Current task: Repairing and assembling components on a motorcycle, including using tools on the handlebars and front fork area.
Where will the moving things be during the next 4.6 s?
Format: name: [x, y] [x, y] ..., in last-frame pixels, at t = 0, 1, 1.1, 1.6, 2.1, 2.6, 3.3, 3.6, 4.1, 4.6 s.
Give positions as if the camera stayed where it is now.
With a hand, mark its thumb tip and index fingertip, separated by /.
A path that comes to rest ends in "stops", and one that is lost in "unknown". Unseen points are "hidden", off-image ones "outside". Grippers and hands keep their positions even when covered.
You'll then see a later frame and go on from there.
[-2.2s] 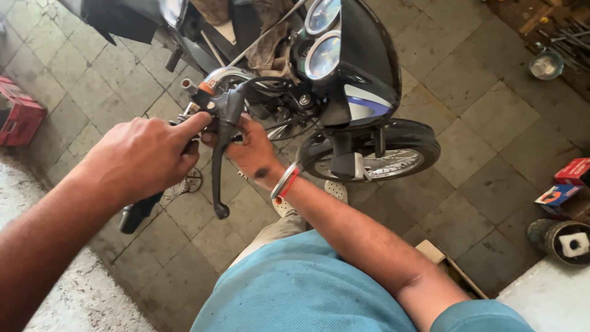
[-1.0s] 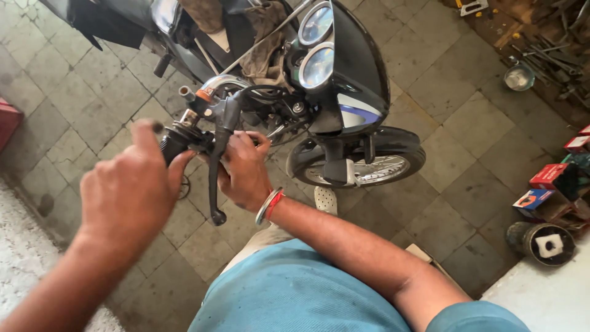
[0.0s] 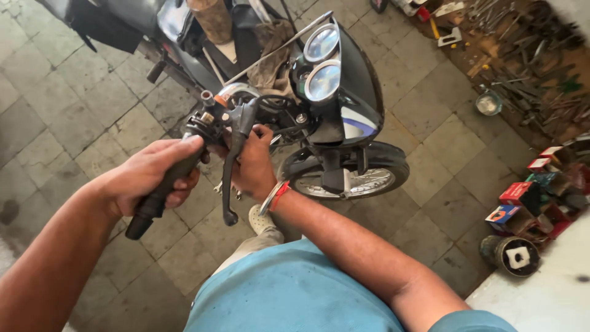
steel T-handle wrench: [277, 50] [277, 50] [277, 50] [277, 50] [277, 50] [265, 51] [256, 74] [154, 69] outside outside
motorcycle handlebar with black throttle grip: [171, 181] [152, 170] [152, 170] [152, 170] [152, 170] [152, 170] [152, 170] [152, 170] [242, 261] [209, 232]
left hand: [198, 140]/[206, 162] [146, 136]/[171, 158] [135, 154]/[165, 164] [222, 115]/[227, 96] [264, 93]/[262, 95] [243, 81]/[233, 67] [232, 105]/[236, 97] [140, 112]/[142, 96] outside outside
right hand: [213, 149]/[213, 132] [261, 152]/[256, 135] [279, 120]/[276, 108] [274, 88]/[272, 73] [272, 83]/[279, 74] [280, 88]/[290, 75] [250, 80]/[278, 66] [241, 184]/[252, 182] [253, 266]/[272, 279] [230, 235]/[237, 270]

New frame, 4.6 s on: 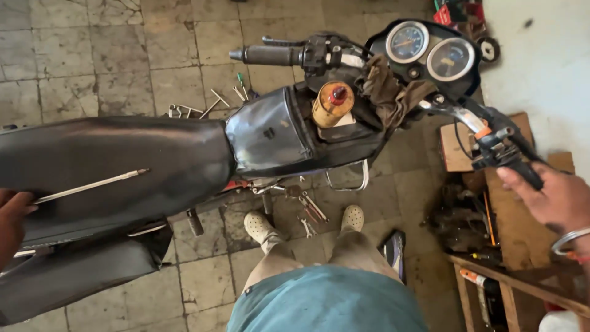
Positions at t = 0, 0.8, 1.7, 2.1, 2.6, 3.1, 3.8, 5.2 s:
steel T-handle wrench: [78, 189] [200, 165] stops
motorcycle handlebar with black throttle grip: [525, 173] [507, 158] [477, 160] [475, 162] [505, 152] [496, 160] stops
black throttle housing cover: hidden hidden [440, 137] [468, 143] [507, 119] [495, 118] [462, 134] hidden
left hand: [32, 206]/[37, 210] [313, 149]/[317, 135] [444, 147]/[434, 130] [476, 152]/[464, 133] [516, 135]/[501, 118] [463, 142]/[420, 131] [452, 128]/[413, 126] [419, 117]/[390, 111]
right hand: [502, 174]/[513, 186] [485, 161]/[499, 163] [471, 163]/[481, 153] [477, 167]/[482, 157] [495, 139]/[527, 108] [490, 123]/[503, 113] [453, 142]/[473, 125] [257, 157]/[256, 149]

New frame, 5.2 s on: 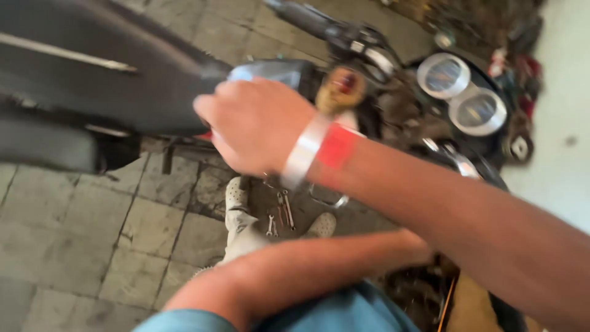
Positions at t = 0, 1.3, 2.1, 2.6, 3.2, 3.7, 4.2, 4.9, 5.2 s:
steel T-handle wrench: [55, 50] outside outside outside [588, 157] [587, 160] [579, 158] outside outside
left hand: [416, 174]/[391, 156] [432, 197]/[405, 174] [457, 207]/[408, 173] [457, 208]/[411, 175] [456, 205]/[407, 173] [454, 204]/[405, 169] [457, 202]/[410, 168] [451, 201]/[412, 169] [452, 200]/[408, 167]
right hand: [219, 130]/[222, 121] [171, 105]/[179, 105] [503, 184]/[518, 179] [488, 184]/[503, 179] [480, 187]/[496, 183] [481, 188]/[498, 184] [483, 185]/[499, 181] [557, 184]/[570, 162] [547, 176]/[557, 170]

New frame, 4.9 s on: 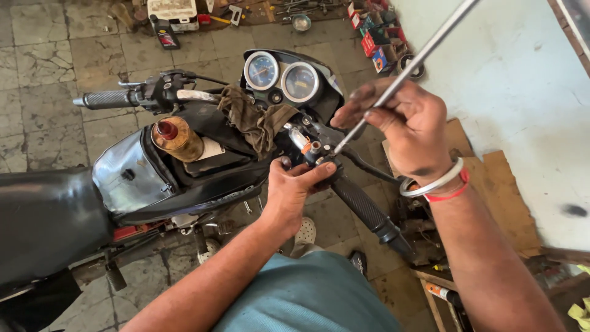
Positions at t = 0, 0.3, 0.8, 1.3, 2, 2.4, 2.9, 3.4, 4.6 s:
steel T-handle wrench: [407, 72] [398, 69] [402, 67] [398, 70] [388, 72] [396, 70] [403, 73] [399, 73] [385, 72]
right hand: [369, 111]/[362, 89] [360, 108]/[363, 100] [370, 97]/[372, 88] [364, 103]/[366, 93] [359, 101]/[364, 85] [368, 106]/[366, 93] [370, 110]/[372, 95] [365, 116]/[367, 100] [355, 95]/[364, 86]

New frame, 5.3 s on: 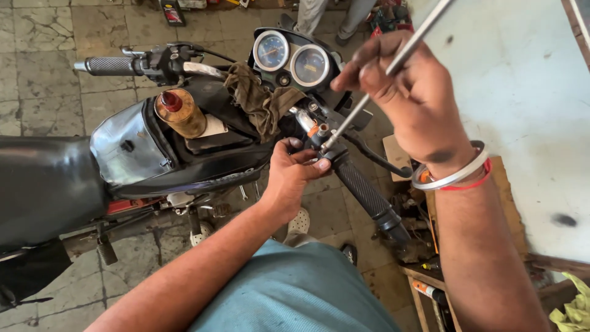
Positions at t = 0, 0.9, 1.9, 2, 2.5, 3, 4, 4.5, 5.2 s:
steel T-handle wrench: [395, 66] [374, 58] [408, 44] [409, 35] [395, 55] [370, 60] [345, 115] [409, 68] [411, 71]
black throttle housing cover: [336, 154] [333, 151] [336, 154] [335, 153] [335, 152] [331, 152] [323, 152] [327, 154] [330, 154]
right hand: [365, 74]/[362, 54] outside outside outside outside outside outside outside/[528, 7] outside/[528, 11]

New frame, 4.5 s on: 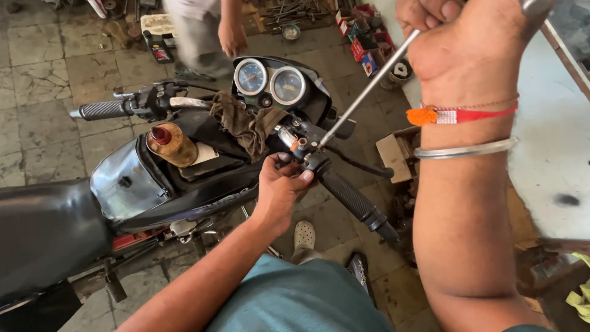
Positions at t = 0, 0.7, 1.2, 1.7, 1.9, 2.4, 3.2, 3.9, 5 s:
steel T-handle wrench: [380, 76] [379, 78] [363, 75] [362, 76] [358, 80] [338, 122] [351, 80] [352, 84] [394, 85]
motorcycle handlebar with black throttle grip: [348, 195] [348, 195] [348, 195] [348, 195] [348, 195] [348, 195] [348, 195] [348, 195] [335, 176]
black throttle housing cover: [318, 163] [321, 162] [320, 161] [319, 160] [318, 159] [319, 161] [318, 163] [318, 166] [332, 174]
left hand: [309, 173]/[291, 158] [310, 172]/[292, 156] [309, 172]/[292, 156] [308, 172]/[291, 156] [308, 172]/[290, 158] [310, 173]/[292, 160] [309, 175]/[292, 159] [308, 178]/[292, 159] [234, 200]/[230, 196]
right hand: outside/[475, 10] outside/[472, 15] outside outside/[417, 19] outside/[413, 17] outside outside/[422, 25] outside/[409, 36] [355, 129]/[359, 122]

